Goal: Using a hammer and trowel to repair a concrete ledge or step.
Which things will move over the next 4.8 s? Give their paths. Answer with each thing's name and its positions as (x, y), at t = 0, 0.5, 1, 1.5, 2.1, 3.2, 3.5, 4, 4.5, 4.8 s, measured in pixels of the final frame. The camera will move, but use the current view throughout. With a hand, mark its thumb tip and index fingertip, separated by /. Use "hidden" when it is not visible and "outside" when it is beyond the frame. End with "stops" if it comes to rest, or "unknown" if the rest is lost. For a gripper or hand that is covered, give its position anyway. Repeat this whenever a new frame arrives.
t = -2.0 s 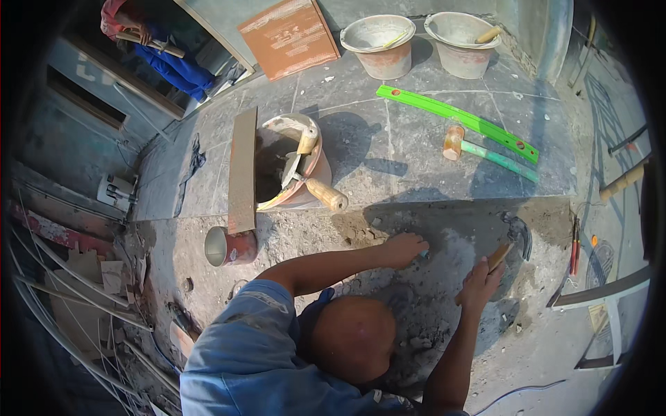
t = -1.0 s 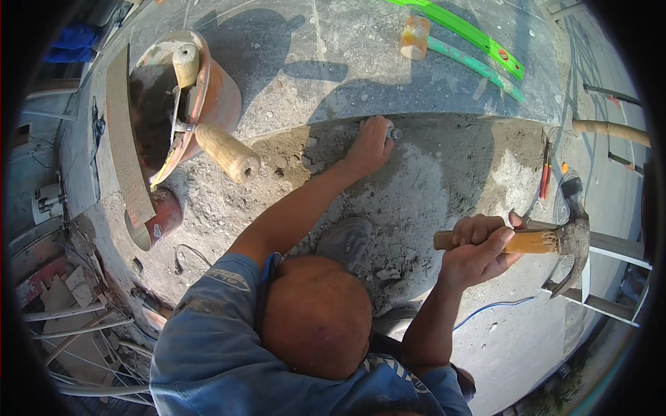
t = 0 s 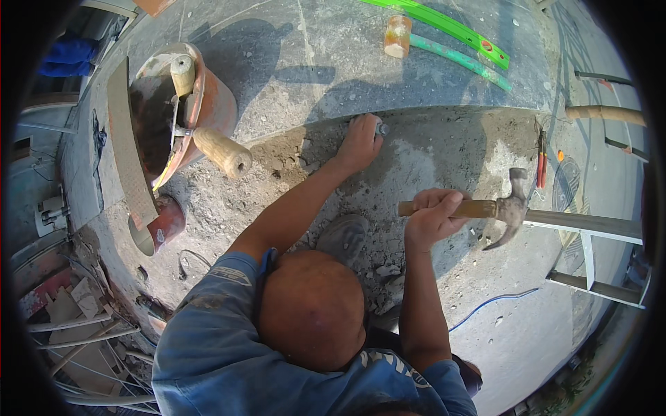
claw hammer with wooden handle: (480, 209) (495, 182) (570, 266) (562, 254) (577, 284) (539, 216) (412, 171) (407, 173) (405, 178) (583, 269)
small chisel with teal grip: (381, 129) (397, 149) (391, 134) (390, 131) (386, 134) (386, 127) stops
left hand: (375, 135)/(376, 123) (391, 152)/(394, 141) (388, 140)/(390, 128) (388, 139)/(389, 126) stops
right hand: (457, 195)/(445, 195) (472, 181)/(465, 192) (557, 248)/(544, 230) (546, 237)/(531, 220) (578, 257)/(556, 239) (508, 206)/(489, 201) (399, 182)/(404, 188) (398, 187)/(402, 198) (394, 187)/(398, 194) (579, 243)/(553, 237)

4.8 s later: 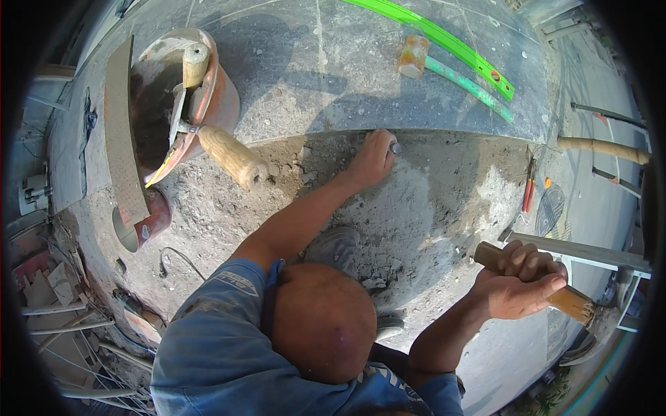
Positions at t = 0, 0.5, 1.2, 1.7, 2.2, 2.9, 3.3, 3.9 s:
claw hammer with wooden handle: (567, 300) (560, 287) (408, 197) (413, 198) (404, 200) (560, 250) (564, 251) (486, 199)
small chisel with teal grip: (394, 148) (396, 147) (395, 148) (396, 148) (397, 146) (413, 149) (415, 158) (400, 151)
left hand: (389, 153)/(393, 142) (392, 152)/(395, 142) (392, 151)/(395, 140) (392, 150)/(397, 138) (391, 149)/(397, 136) (407, 154)/(412, 143) (408, 162)/(413, 151) (397, 161)/(399, 148)
right hand: (565, 278)/(543, 271) (546, 250)/(523, 248) (396, 205)/(395, 213) (399, 202)/(399, 214) (396, 204)/(396, 216) (539, 232)/(521, 246) (547, 240)/(528, 248) (464, 206)/(452, 217)

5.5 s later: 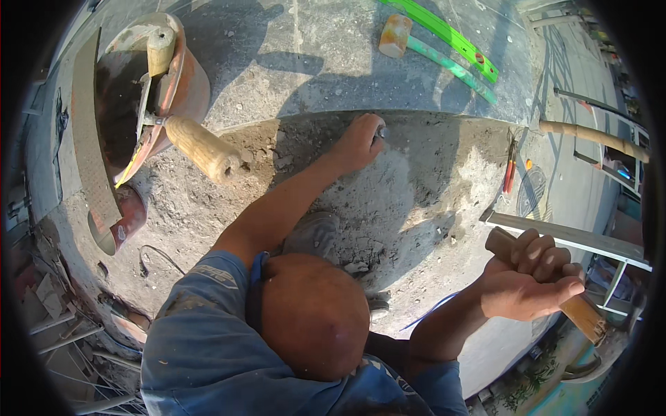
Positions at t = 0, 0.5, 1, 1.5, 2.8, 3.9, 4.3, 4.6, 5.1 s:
claw hammer with wooden handle: (576, 308) (576, 312) (576, 288) (572, 299) (403, 183) (497, 181) (420, 182) (494, 210) (486, 196)
small chisel with teal grip: (380, 131) (381, 131) (377, 130) (376, 129) (376, 125) (384, 128) (385, 127) (384, 126) (386, 148)
left hand: (378, 140)/(380, 128) (379, 139)/(381, 127) (376, 138)/(378, 124) (374, 136)/(377, 125) (378, 133)/(378, 121) (380, 135)/(381, 121) (379, 136)/(382, 123) (381, 133)/(384, 121) (378, 152)/(382, 141)
right hand: (529, 233)/(503, 236) (568, 279)/(543, 268) (557, 245)/(528, 248) (558, 262)/(531, 253) (393, 192)/(391, 201) (475, 185)/(462, 201) (410, 190)/(406, 202) (459, 189)/(446, 200) (462, 197)/(453, 209)

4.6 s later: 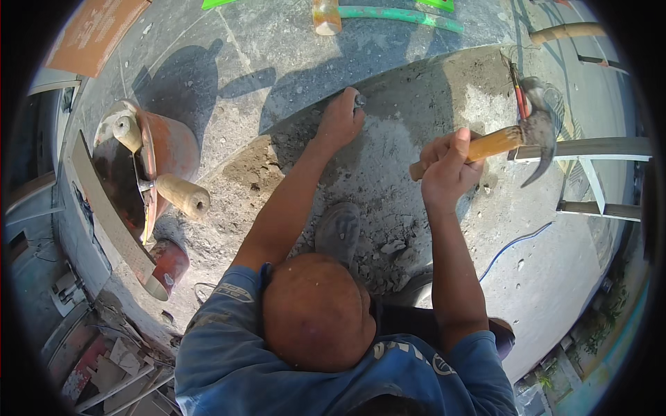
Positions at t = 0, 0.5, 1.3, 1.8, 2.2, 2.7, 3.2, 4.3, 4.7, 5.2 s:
claw hammer with wooden handle: (494, 144) (479, 131) (507, 166) (476, 156) (452, 135) (473, 151) (464, 139) (428, 166) (563, 222) (525, 192)
small chisel with teal grip: (359, 101) (370, 122) (359, 109) (360, 109) (351, 142) (297, 199) (303, 201) (348, 193) (365, 151) (357, 152)
left hand: (360, 109)/(357, 97) (364, 129)/(363, 116) (359, 118)/(355, 104) (358, 120)/(354, 104) (348, 148)/(349, 134) (298, 202)/(298, 190) (301, 215)/(297, 198) (342, 198)/(344, 187) (372, 147)/(361, 147) (369, 146)/(357, 150)
right hand: (444, 134)/(437, 151) (452, 142)/(450, 158) (459, 140)/(444, 159) (435, 146)/(425, 162) (430, 145)/(430, 161) (453, 156)/(451, 171) (448, 148)/(443, 155) (417, 172)/(416, 177) (535, 220)/(514, 199) (488, 197)/(471, 202)

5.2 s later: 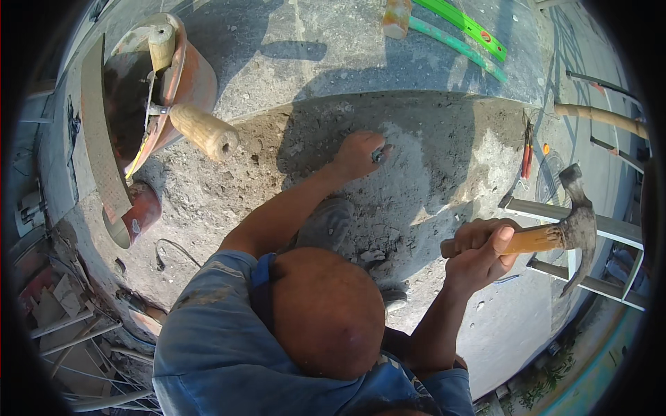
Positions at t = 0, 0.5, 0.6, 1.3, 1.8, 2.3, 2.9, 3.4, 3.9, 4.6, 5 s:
claw hammer with wooden handle: (534, 238) (540, 341) (421, 217) (464, 246) (552, 327) (550, 298) (466, 251) (424, 197) (397, 189) (459, 217) (456, 207)
small chisel with teal grip: (379, 155) (380, 159) (387, 157) (394, 156) (374, 160) (366, 152) (369, 147) (357, 141) (384, 145) (459, 162) (458, 148)
left hand: (392, 153)/(380, 153) (392, 156)/(378, 157) (395, 156)/(382, 155) (400, 158)/(388, 155) (387, 157)/(375, 156) (377, 148)/(364, 149) (382, 144)/(365, 148) (376, 136)/(366, 135) (407, 147)/(411, 137) (485, 189)/(492, 181) (489, 178)/(495, 168)
right hand: (504, 233)/(485, 234) (523, 324)/(509, 296) (399, 222)/(399, 229) (431, 237)/(429, 244) (540, 304)/(517, 290) (530, 270)/(501, 263) (429, 226)/(419, 233) (413, 205)/(403, 213) (391, 206)/(387, 200) (426, 219)/(418, 219) (420, 216)/(412, 219)

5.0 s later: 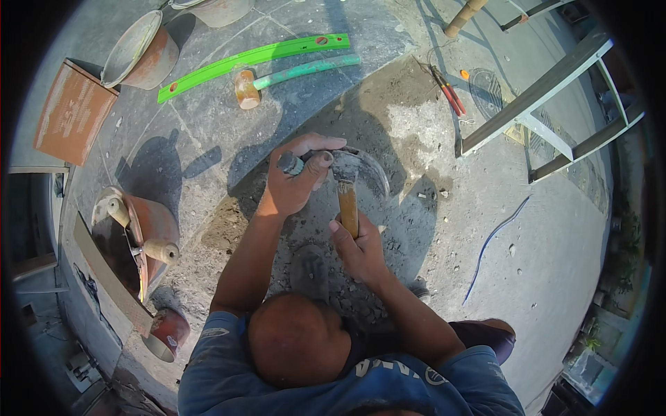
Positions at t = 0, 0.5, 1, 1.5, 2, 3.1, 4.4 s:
claw hammer with wooden handle: (348, 200) (360, 223) (374, 189) (433, 155) (344, 189) (377, 137) (333, 183)
small chisel with teal grip: (291, 164) (295, 203) (331, 165) (325, 164) (311, 163) (301, 159) (309, 160)
left hand: (333, 162)/(344, 148) (345, 217)/(350, 192) (344, 167)/(343, 149) (324, 170)/(316, 161) (312, 160)/(303, 165) (306, 157)/(297, 163) (311, 157)/(303, 161)
right hand: (334, 225)/(337, 231) (338, 231)/(345, 243) (359, 213)/(361, 221) (405, 176)/(408, 178) (344, 208)/(352, 217) (360, 172)/(370, 192) (344, 193)/(353, 206)

